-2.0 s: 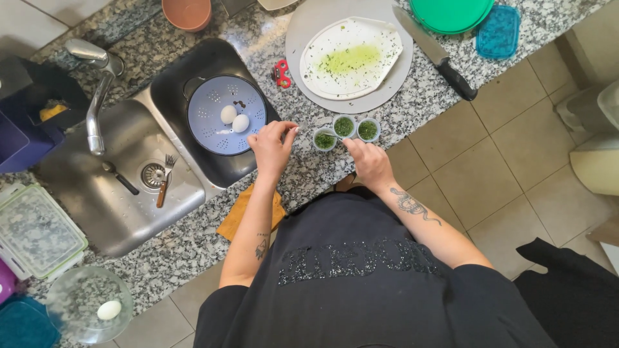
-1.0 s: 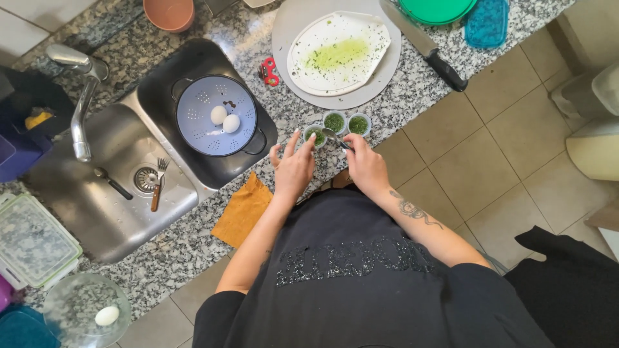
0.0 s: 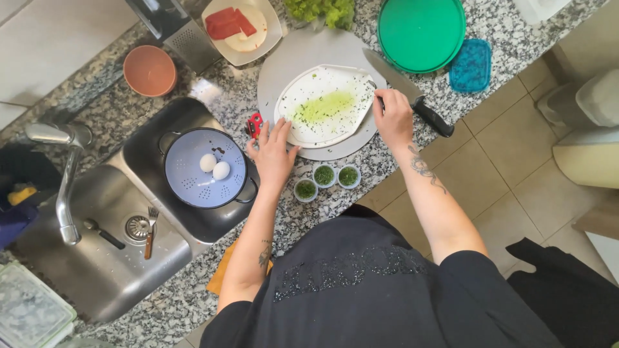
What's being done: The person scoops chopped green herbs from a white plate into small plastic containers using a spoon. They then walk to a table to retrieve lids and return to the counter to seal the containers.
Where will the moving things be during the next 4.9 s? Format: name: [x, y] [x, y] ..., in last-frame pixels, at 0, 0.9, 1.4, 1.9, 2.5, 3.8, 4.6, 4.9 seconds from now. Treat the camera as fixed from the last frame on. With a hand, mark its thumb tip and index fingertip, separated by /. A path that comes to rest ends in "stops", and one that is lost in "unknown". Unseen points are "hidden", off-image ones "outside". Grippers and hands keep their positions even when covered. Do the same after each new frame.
metal spoon with black handle: [377, 95] [392, 85] [396, 82] [393, 83] [390, 85] stops
left hand: [296, 149]/[289, 125] [350, 103]/[375, 73] [361, 124]/[369, 96] [381, 145]/[371, 107] [367, 129]/[351, 95] [344, 139]/[336, 107] [364, 155]/[358, 122] [337, 134]/[318, 101]
right hand: [378, 97]/[375, 93] [371, 104]/[383, 100] [374, 101]/[387, 98] [372, 103]/[383, 98] stops

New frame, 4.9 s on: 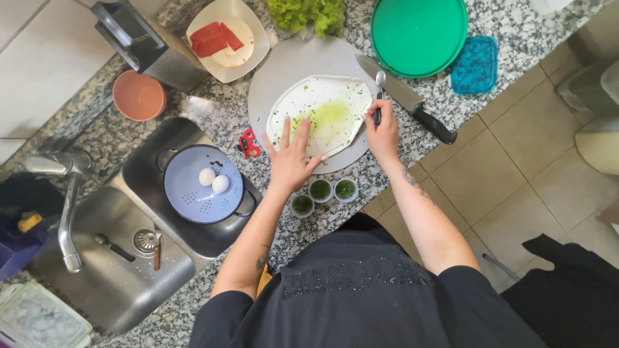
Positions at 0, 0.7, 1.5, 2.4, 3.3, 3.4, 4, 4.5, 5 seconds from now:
metal spoon with black handle: [379, 96] [380, 96] [380, 96] [330, 132] [322, 152] [323, 154] [318, 212] [321, 214] [322, 219]
left hand: [328, 153]/[308, 119] [321, 154]/[307, 118] [320, 144]/[320, 105] [313, 163]/[293, 131] [327, 171]/[298, 139] [324, 176]/[296, 142] [326, 252]/[311, 217] [297, 221]/[292, 205] [297, 209]/[297, 198]
right hand: [367, 114]/[373, 111] [368, 114]/[373, 111] [367, 115]/[374, 111] [345, 142]/[333, 133] [330, 160]/[322, 152] [332, 160]/[324, 153] [324, 224]/[317, 216] [327, 234]/[321, 223] [328, 243]/[320, 232]

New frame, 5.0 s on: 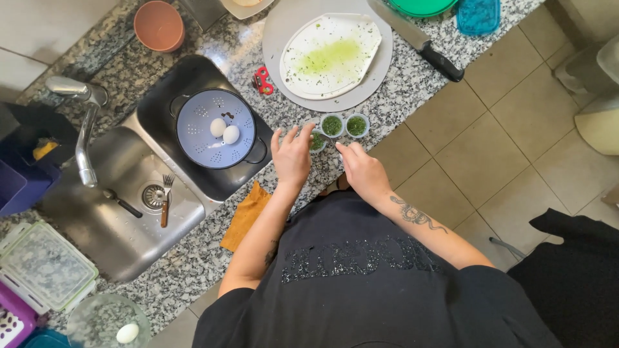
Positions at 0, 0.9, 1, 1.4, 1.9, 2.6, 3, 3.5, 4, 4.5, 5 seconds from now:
metal spoon with black handle: [337, 144] [335, 148] [338, 149] [380, 122] [358, 70] [363, 73] stops
left hand: [310, 142]/[311, 126] [316, 163]/[328, 141] [314, 160]/[323, 136] [321, 145]/[317, 142] [319, 136]/[313, 138] [489, 157]/[500, 121] [502, 174]/[489, 151] [357, 267]/[366, 235] outside outside outside
right hand: [344, 157]/[336, 147] [347, 151]/[338, 146] [350, 153]/[340, 149] [395, 130]/[386, 120] [384, 75]/[373, 66] [568, 104]/[543, 86] [505, 107]/[503, 89] [413, 204]/[402, 203] [314, 295]/[319, 286] outside outside

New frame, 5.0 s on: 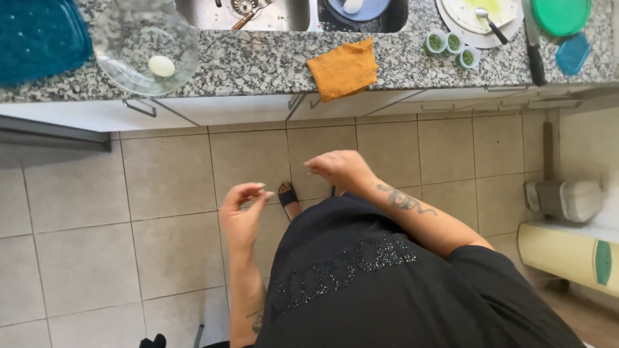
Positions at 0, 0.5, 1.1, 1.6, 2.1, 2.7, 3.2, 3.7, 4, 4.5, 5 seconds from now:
small round translucent lid: hidden hidden hidden hidden outside outside outside outside outside outside [344, 308]
small round translucent lid: hidden hidden hidden hidden outside outside outside outside outside outside [339, 303]
left hand: [272, 194]/[262, 185] [266, 170]/[263, 159] [399, 143]/[396, 125] [462, 211]/[502, 204] [387, 296]/[392, 305] outside outside outside outside outside [370, 309]/[372, 314]
right hand: [312, 167]/[311, 165] [335, 160]/[337, 158] [429, 138]/[423, 133] [451, 231]/[450, 229] outside outside outside outside outside outside outside

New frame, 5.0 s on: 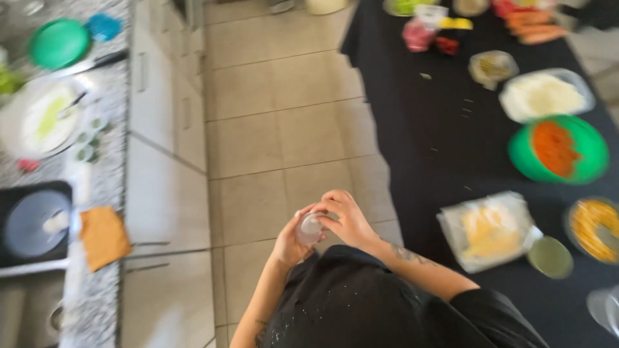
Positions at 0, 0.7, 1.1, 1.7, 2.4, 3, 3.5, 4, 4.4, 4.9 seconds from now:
small plastic cup of herbs: [85, 154] [85, 154] [85, 154] [79, 153] [79, 160] [74, 157] [75, 159] [74, 159] [68, 157] [62, 154]
small round translucent lid: [311, 224] [160, 131] [99, 135] [91, 136] [74, 158] [68, 156] [64, 156] [66, 157] [63, 156] [60, 152]
small round translucent lid: [307, 233] [156, 179] hidden hidden hidden hidden hidden hidden hidden [43, 161]
small round translucent lid: [307, 235] [160, 182] hidden hidden hidden hidden hidden hidden hidden [49, 166]
left hand: [300, 212]/[313, 205] [141, 164]/[149, 167] [74, 161]/[45, 161] [71, 155]/[32, 141] [59, 162]/[55, 164] [59, 162]/[49, 159] [45, 158]/[47, 158] [47, 154]/[51, 156] [42, 153]/[47, 155] [5, 154]/[41, 149]
right hand: [317, 218]/[313, 212] [164, 123]/[164, 120] [101, 128]/[107, 128] [92, 131]/[100, 131] [77, 152]/[85, 151] [79, 151]/[87, 149] [70, 150]/[79, 149] [70, 149]/[78, 150] [67, 149]/[73, 149] [50, 150]/[43, 143]

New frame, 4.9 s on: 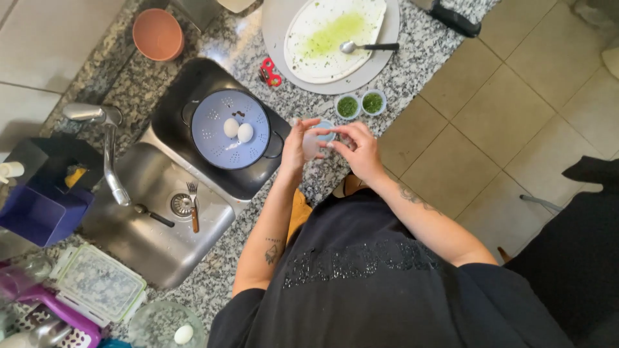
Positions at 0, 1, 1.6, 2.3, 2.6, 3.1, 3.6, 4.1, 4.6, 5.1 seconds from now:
small plastic cup of herbs: [372, 102] [379, 101] [383, 100] [387, 102] [388, 102] [387, 101] [387, 101] [393, 89] stops
small round translucent lid: [312, 143] [383, 98] [384, 98] [391, 99] [391, 99] [391, 97] [391, 98] [396, 86] stops
left hand: [296, 118]/[319, 121] [378, 110]/[372, 89] [378, 103]/[379, 85] [384, 90]/[382, 91] [386, 87]/[383, 89] [386, 87]/[382, 89] [384, 89]/[378, 88] [387, 92]/[384, 79] [401, 101]/[385, 83] [401, 103]/[383, 87]
right hand: [330, 141]/[332, 129] [391, 94]/[397, 97] [393, 94]/[401, 95] [399, 87]/[399, 87] [399, 86]/[399, 85] [399, 85]/[398, 83] [392, 91]/[396, 82] [389, 100]/[396, 71] [406, 95]/[394, 70] [408, 98]/[393, 72]

